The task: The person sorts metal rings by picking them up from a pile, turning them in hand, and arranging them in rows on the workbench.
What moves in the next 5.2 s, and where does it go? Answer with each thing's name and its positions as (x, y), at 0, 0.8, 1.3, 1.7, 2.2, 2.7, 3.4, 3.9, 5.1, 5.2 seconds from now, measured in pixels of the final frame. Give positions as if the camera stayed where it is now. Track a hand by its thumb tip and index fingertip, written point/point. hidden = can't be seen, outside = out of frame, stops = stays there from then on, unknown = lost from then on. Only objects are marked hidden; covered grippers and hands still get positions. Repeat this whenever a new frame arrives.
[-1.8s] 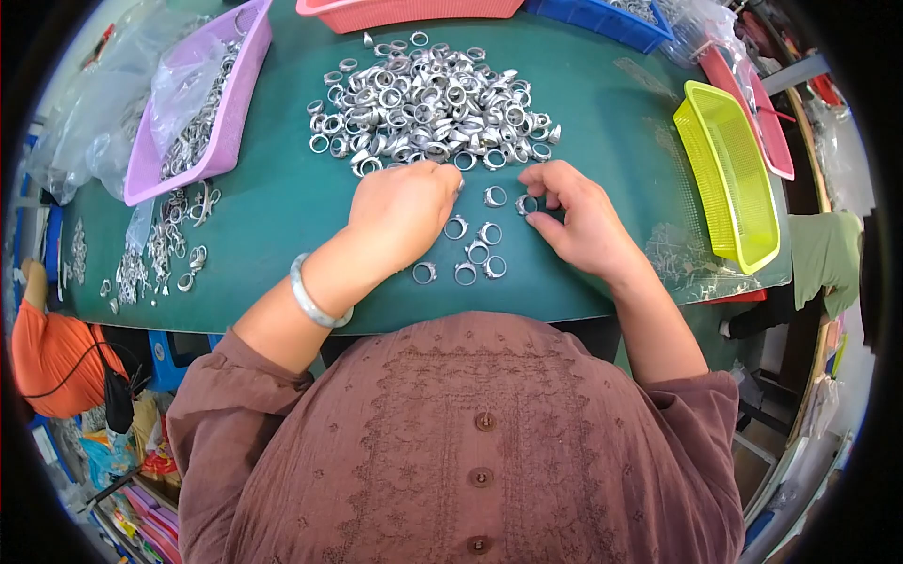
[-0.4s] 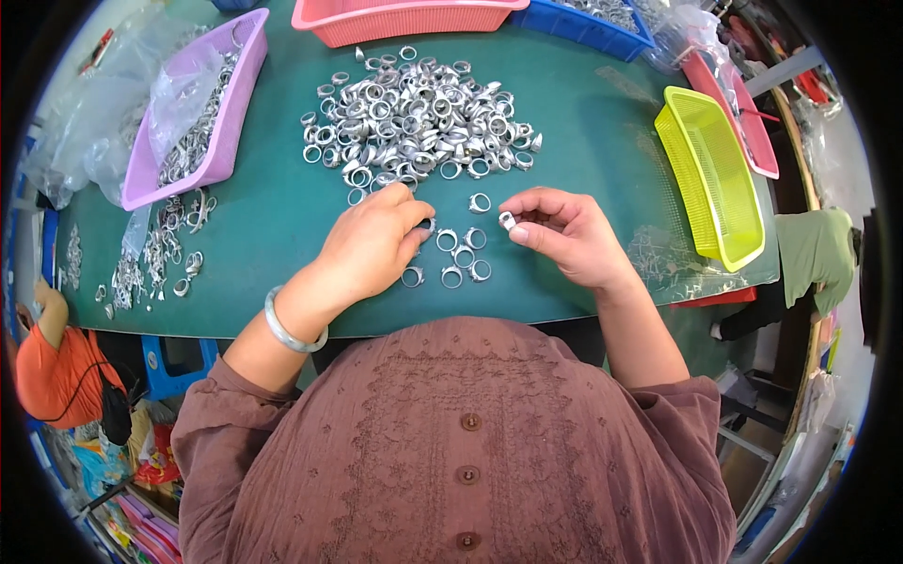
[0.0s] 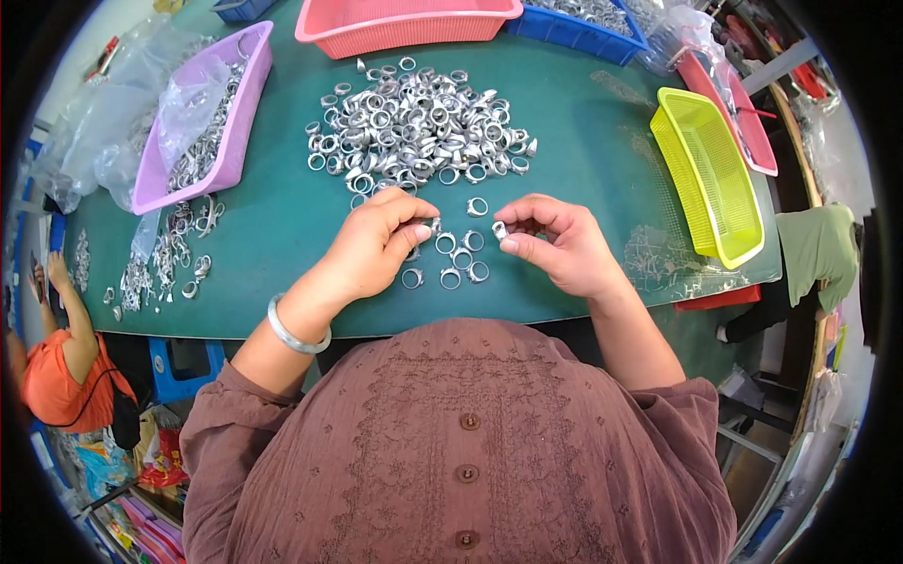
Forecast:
silver ring: (499, 228) (484, 236) (483, 236) (482, 236) (479, 236) (482, 234) (485, 224) (485, 226) (479, 220) (478, 220)
left hand: (420, 230)/(429, 214) (440, 231)/(459, 221) (435, 228)/(459, 221) (434, 226)/(460, 220) (418, 213)/(449, 213) (417, 211)/(450, 212) (419, 210)/(453, 213) (422, 215)/(454, 217) stops
right hand: (504, 245)/(497, 222) (489, 254)/(485, 226) (490, 253)/(485, 227) (489, 254)/(484, 228) (486, 253)/(481, 227) (489, 243)/(479, 223) (502, 219)/(477, 207) (506, 216)/(477, 206) (498, 207)/(476, 212) (498, 207)/(476, 213)

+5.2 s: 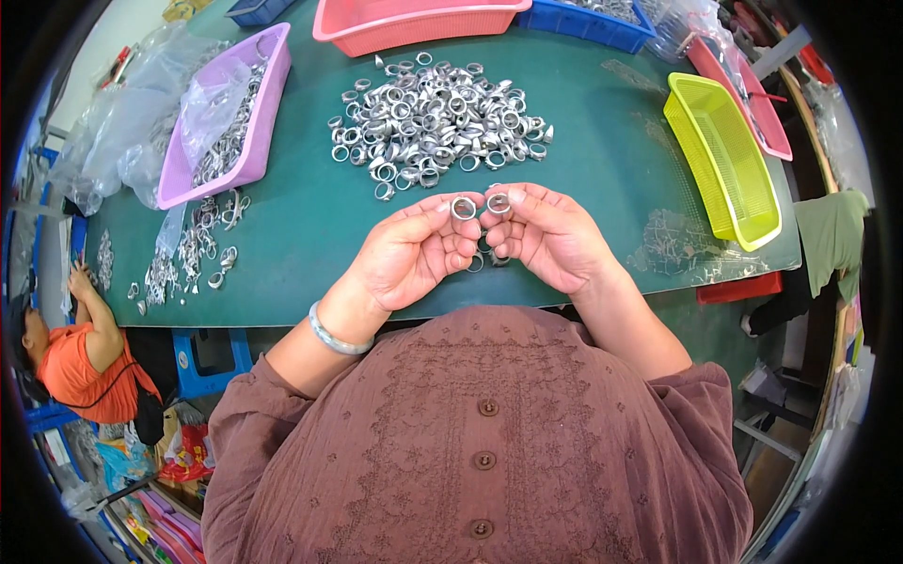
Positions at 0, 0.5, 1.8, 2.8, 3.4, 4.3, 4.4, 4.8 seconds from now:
silver ring: (498, 203) (497, 204) (528, 218) hidden hidden (522, 219) (522, 219) hidden
silver ring: (463, 209) (467, 213) (382, 235) (373, 241) stops
silver ring: hidden hidden hidden (368, 190) (354, 199) (350, 193) (348, 192) (357, 216)
silver ring: hidden hidden hidden (436, 181) (459, 195) (464, 184) (465, 185) (452, 224)
left hand: (444, 202)/(478, 200) (463, 226)/(463, 177) (381, 248)/(389, 219) (382, 205)/(387, 193) (381, 210)/(383, 200) (383, 202)/(390, 197) (383, 200)/(389, 196) (389, 223)/(394, 210)
right hand: (517, 190)/(495, 196) (502, 213)/(496, 189) (533, 229)/(527, 201) (457, 189)/(447, 185) (464, 196)/(462, 193) (469, 180)/(468, 184) (470, 183)/(469, 187) (459, 215)/(452, 210)

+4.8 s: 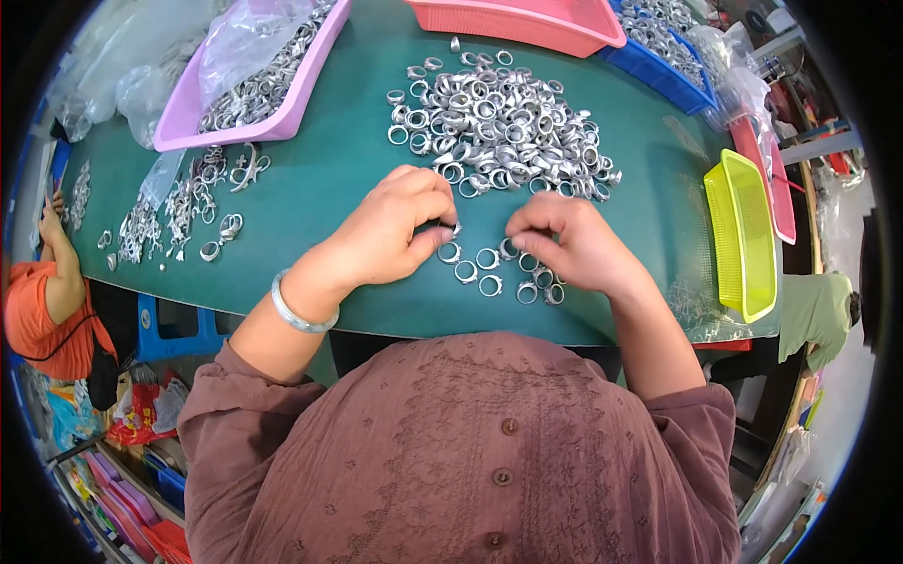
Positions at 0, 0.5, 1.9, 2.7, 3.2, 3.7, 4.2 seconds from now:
silver ring: (453, 230) (459, 251) stops
silver ring: hidden (471, 197) (454, 224) stops
silver ring: hidden (490, 198) (495, 242) (495, 242) (495, 242) (495, 242) hidden
silver ring: hidden hidden (514, 199) (508, 209) (501, 213) (504, 225) hidden
silver ring: hidden hidden (482, 181) (474, 189) (473, 194) (459, 208) (459, 208)
silver ring: hidden hidden (498, 188) (498, 188) (498, 188) (495, 189) (503, 239)
left hand: (441, 229)/(453, 218) (452, 207)/(459, 198) (472, 173)/(470, 171) (456, 178)/(466, 170) (453, 197)/(467, 182) (430, 183)/(451, 175) (443, 201)/(451, 190)
right hand: (521, 240)/(514, 232) (502, 206)/(497, 203) (530, 220)/(530, 213) (530, 225)/(528, 202) (519, 232)/(521, 217) (514, 215)/(507, 202) (521, 243)/(516, 237)

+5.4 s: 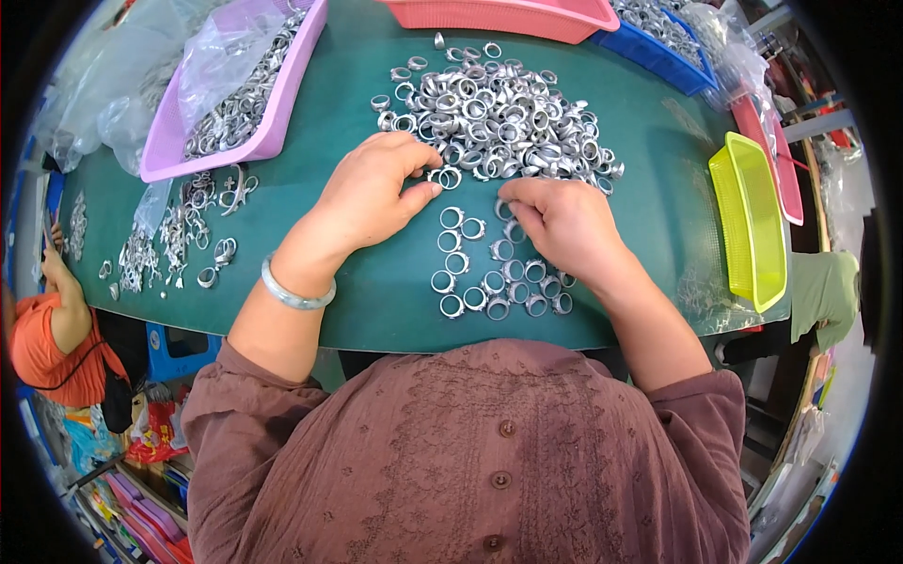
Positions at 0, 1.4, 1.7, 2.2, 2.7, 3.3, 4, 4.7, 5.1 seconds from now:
silver ring: (437, 178) (423, 196) (426, 198) (433, 219) hidden hidden hidden hidden hidden
silver ring: hidden (450, 175) (466, 200) (511, 233) (511, 233) (511, 233) (511, 233) (511, 233) hidden
silver ring: hidden hidden hidden hidden hidden hidden (479, 205) (473, 204) (502, 199)
left hand: (426, 185)/(433, 165) (416, 207)/(417, 184) (413, 208)/(424, 185) (426, 210)/(451, 187) (464, 192)/(478, 177) (448, 216)/(452, 200) (467, 221)/(481, 201) (475, 207)/(473, 192) (498, 194)/(507, 176)
right hand: (517, 207)/(510, 193) (475, 202)/(464, 180) (486, 213)/(476, 205) (511, 199)/(505, 181) (525, 187)/(519, 166) (537, 209)/(534, 203) (536, 215)/(534, 195) (562, 224)/(562, 208) (557, 234)/(556, 223)

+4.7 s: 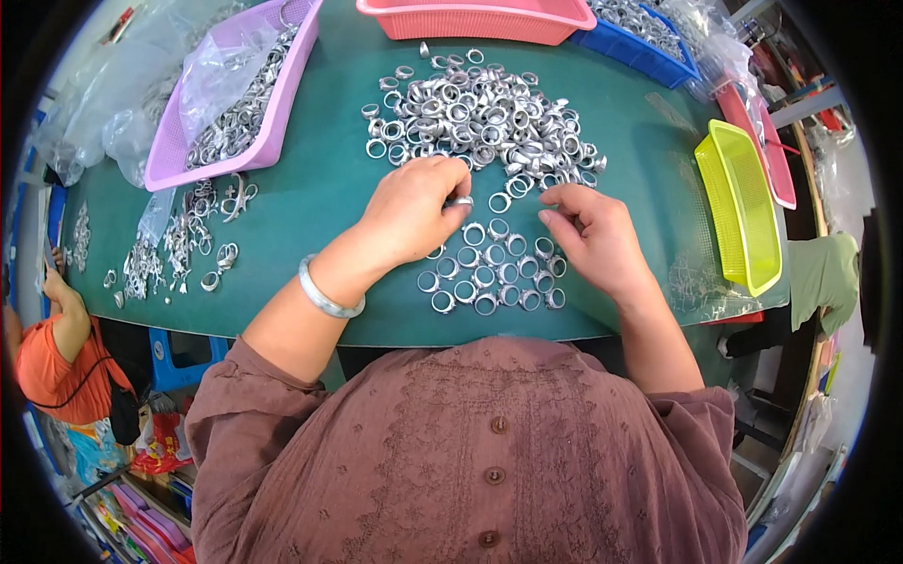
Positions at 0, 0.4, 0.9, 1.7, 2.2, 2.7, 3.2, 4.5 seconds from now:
silver ring: (461, 203) (487, 195) (468, 196) hidden hidden hidden (498, 210) (519, 230)
left hand: (464, 206)/(461, 191) (483, 191)/(491, 174) (463, 194)/(469, 177) (486, 221)/(483, 214) (524, 240)/(527, 232) (538, 250)/(542, 234) (478, 195)/(507, 187) (511, 240)/(517, 230)
right hand: (548, 217)/(548, 202) (543, 227)/(541, 217) (507, 237)/(515, 222) (504, 235)/(504, 226) (541, 239)/(538, 216) (551, 239)/(548, 234) (660, 12)/(651, 18) (535, 235)/(530, 225)

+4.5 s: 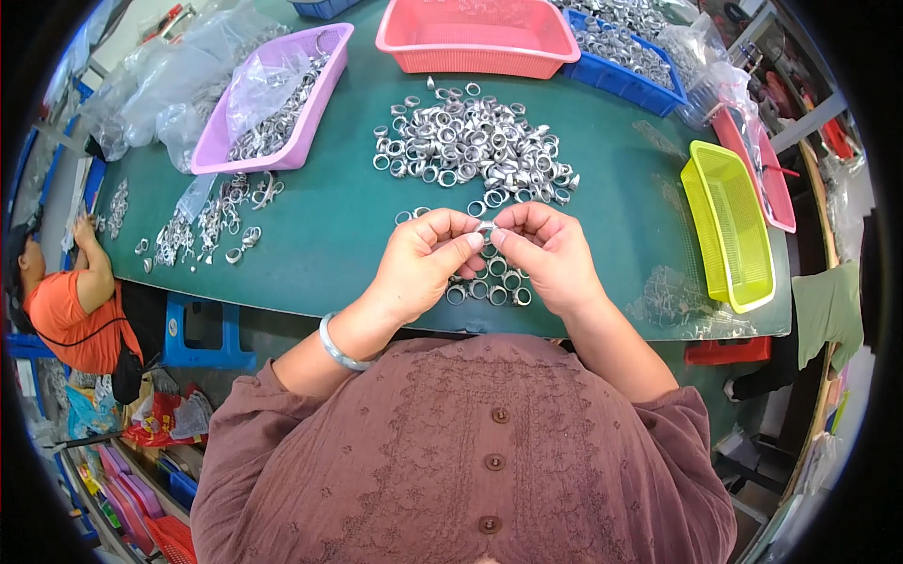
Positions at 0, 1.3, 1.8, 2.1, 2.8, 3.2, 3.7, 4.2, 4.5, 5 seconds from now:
silver ring: (485, 230) (437, 217) (371, 247) (370, 246) (369, 247) (378, 232) (390, 216) (396, 222) (389, 228) (351, 238)
silver ring: hidden hidden (423, 215) (423, 215) (423, 215) (420, 209) (417, 204) (418, 216) (409, 225) (370, 236)
left hand: (477, 237)/(484, 231) (439, 222)/(449, 216) (368, 248)/(371, 238) (369, 252)/(366, 232) (370, 254)/(366, 232) (383, 239)/(381, 217) (400, 221)/(400, 195) (414, 228)/(407, 194) (404, 234)/(400, 202) (361, 239)/(359, 215)
right hand: (498, 234)/(496, 227) (498, 230)/(493, 219) (487, 233)/(486, 223) (466, 232)/(469, 227) (436, 223)/(440, 204) (418, 220)/(421, 203) (422, 207)/(425, 195) (425, 217)/(431, 208) (420, 223)/(420, 216) (422, 223)/(430, 208)

